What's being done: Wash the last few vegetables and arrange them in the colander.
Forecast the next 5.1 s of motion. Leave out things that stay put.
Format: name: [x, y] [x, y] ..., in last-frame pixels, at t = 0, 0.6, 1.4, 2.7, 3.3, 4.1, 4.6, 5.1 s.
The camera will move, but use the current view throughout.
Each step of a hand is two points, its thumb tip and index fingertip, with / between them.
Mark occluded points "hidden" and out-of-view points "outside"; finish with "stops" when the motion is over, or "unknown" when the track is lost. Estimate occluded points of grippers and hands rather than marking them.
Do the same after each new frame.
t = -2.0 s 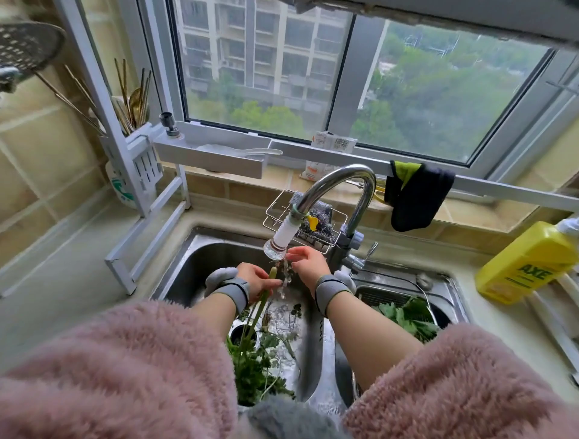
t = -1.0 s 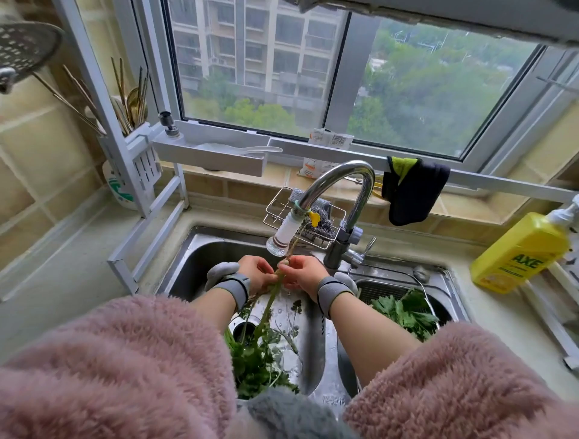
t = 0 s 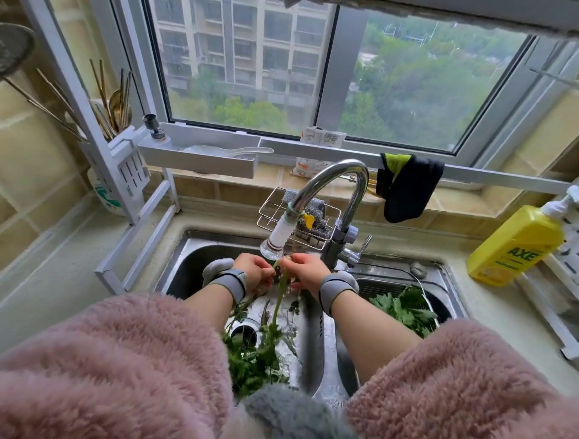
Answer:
leafy celery stalk: [275, 312] [278, 309] [271, 308] [269, 328] [282, 328] [276, 332] [280, 325] [281, 326]
left hand: [271, 271]/[273, 276] [285, 266]/[283, 273] [275, 264]/[271, 275] [277, 300]/[271, 296] [271, 287]/[267, 291] [257, 288]/[253, 291] [279, 264]/[288, 274] [283, 257]/[280, 278]
right hand: [280, 260]/[280, 267] [282, 253]/[284, 258] [285, 251]/[281, 259] [283, 273]/[278, 271] [287, 279]/[286, 279] [294, 275]/[287, 278] [305, 273]/[296, 270] [305, 270]/[298, 269]

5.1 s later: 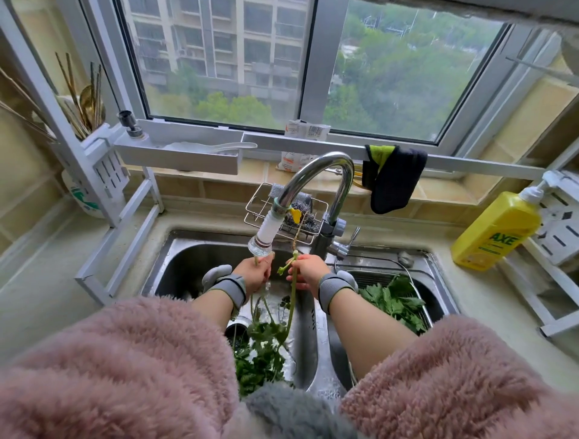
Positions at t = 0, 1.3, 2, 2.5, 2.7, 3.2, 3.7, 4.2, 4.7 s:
leafy celery stalk: [273, 322] [280, 316] [267, 315] [266, 322] [264, 327] [249, 310] [235, 309] [226, 309] [221, 308]
left hand: [271, 254]/[269, 274] [273, 256]/[274, 258] [282, 267]/[271, 276] [272, 274]/[267, 280] [260, 273]/[259, 280] [259, 266]/[266, 278] [257, 263]/[259, 279] [254, 267]/[253, 284] [256, 264]/[255, 283]
right hand: [295, 265]/[288, 265] [301, 269]/[294, 268] [281, 269]/[280, 264] [283, 271]/[283, 271] [288, 272]/[289, 274] [271, 270]/[273, 268] [268, 260]/[273, 267] [273, 267]/[269, 263] [275, 276]/[270, 269]

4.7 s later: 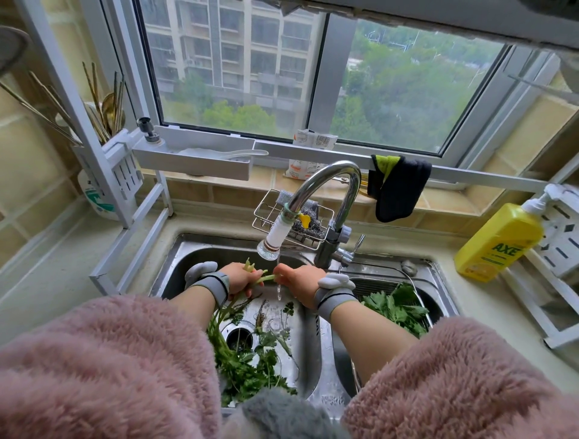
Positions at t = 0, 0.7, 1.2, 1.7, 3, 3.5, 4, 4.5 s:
leafy celery stalk: [228, 310] [234, 312] [216, 314] [232, 313] [274, 322] [277, 319] [257, 308] [283, 291]
left hand: [263, 268]/[262, 286] [271, 270]/[266, 282] [246, 267]/[245, 282] [259, 274]/[261, 283] [265, 273]/[266, 276] [270, 267]/[272, 276] [275, 270]/[275, 277] [257, 253]/[257, 257]
right hand: [281, 279]/[277, 273] [283, 270]/[287, 275] [287, 275]/[278, 268] [281, 268]/[274, 259] [288, 254]/[279, 262] [278, 254]/[276, 262] [279, 248]/[274, 254] [274, 273]/[268, 263]

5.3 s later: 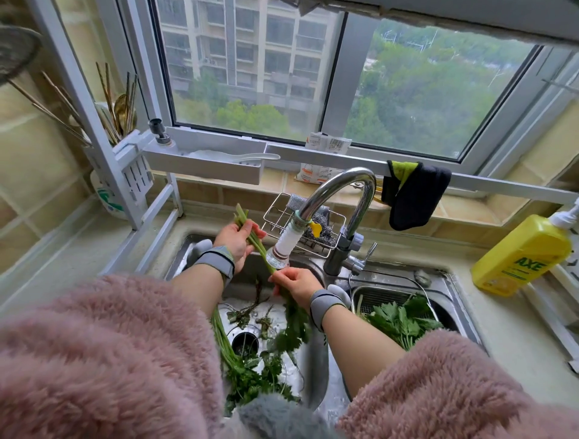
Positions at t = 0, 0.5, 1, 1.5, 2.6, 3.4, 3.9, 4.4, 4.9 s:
leafy celery stalk: [277, 274] [272, 262] [265, 247] [263, 244] [268, 258] [264, 247] [262, 248] [252, 244] [251, 244]
left hand: [248, 221]/[256, 229] [237, 207]/[246, 211] [227, 186]/[235, 191] [220, 179]/[228, 183] [231, 198]/[239, 204] [225, 190]/[233, 195] [219, 185]/[227, 190] [203, 180]/[211, 183] [203, 176]/[211, 181]
right hand: [273, 275]/[269, 285] [276, 278]/[277, 289] [275, 279]/[271, 281] [279, 281]/[276, 290] [272, 281]/[272, 284] [278, 270]/[279, 285] [280, 286]/[282, 294] [281, 284]/[277, 284] [277, 283]/[274, 277]

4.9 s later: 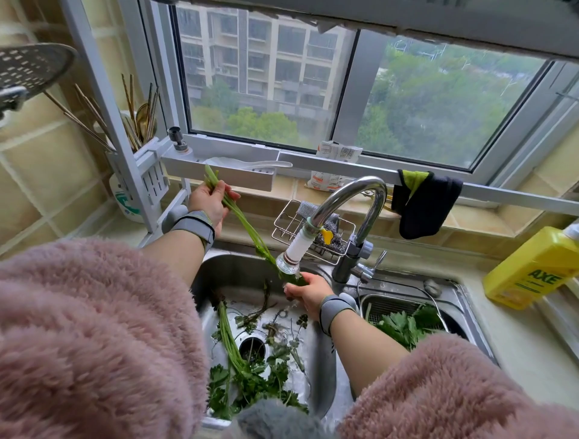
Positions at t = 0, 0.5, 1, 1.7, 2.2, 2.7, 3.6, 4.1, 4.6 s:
leafy celery stalk: [262, 249] [266, 283] [308, 317] [308, 316] [307, 327] [421, 319] [422, 361] [409, 340] [409, 340]
left hand: [218, 182]/[226, 187] [244, 224]/[251, 231] [287, 273]/[292, 274] [293, 293]/[284, 287] [280, 296]/[280, 295] [352, 309]/[350, 311] [377, 334]/[377, 337] [335, 340]/[336, 339] [240, 336]/[237, 331]
right hand: [286, 289]/[284, 282] [298, 294]/[300, 283] [294, 291]/[295, 302] [289, 277]/[290, 286] [293, 284]/[290, 294] [397, 268]/[403, 270] [426, 344]/[430, 345] [369, 321]/[362, 323] [289, 289]/[290, 287]

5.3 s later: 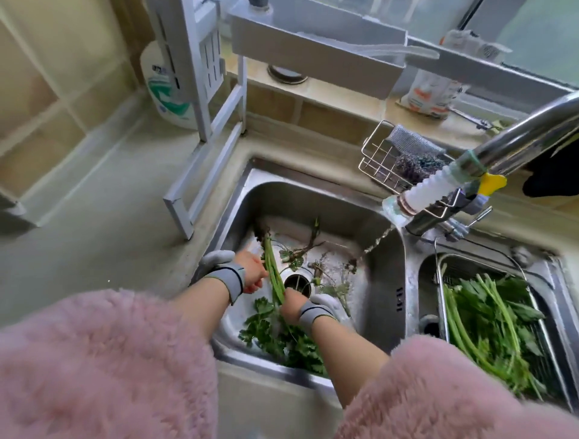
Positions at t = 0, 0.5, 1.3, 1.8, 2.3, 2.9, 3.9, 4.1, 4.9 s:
leafy celery stalk: [280, 294] [274, 283] [272, 293] [293, 274] [276, 272] [291, 281] [298, 295] [297, 295] [289, 283]
left hand: [262, 275]/[262, 274] [252, 270]/[257, 273] [245, 257]/[246, 264] [319, 225]/[327, 244] [326, 216]/[323, 232] [339, 235]/[331, 243] [353, 261]/[356, 266] [354, 262]/[355, 266] [347, 243]/[352, 255]
right hand: [279, 314]/[281, 308] [265, 288]/[278, 286] [265, 283]/[272, 296] [329, 276]/[325, 277] [390, 234]/[381, 225] [388, 226]/[374, 228] [363, 246]/[365, 251] [363, 247]/[367, 253] [366, 239]/[363, 249]

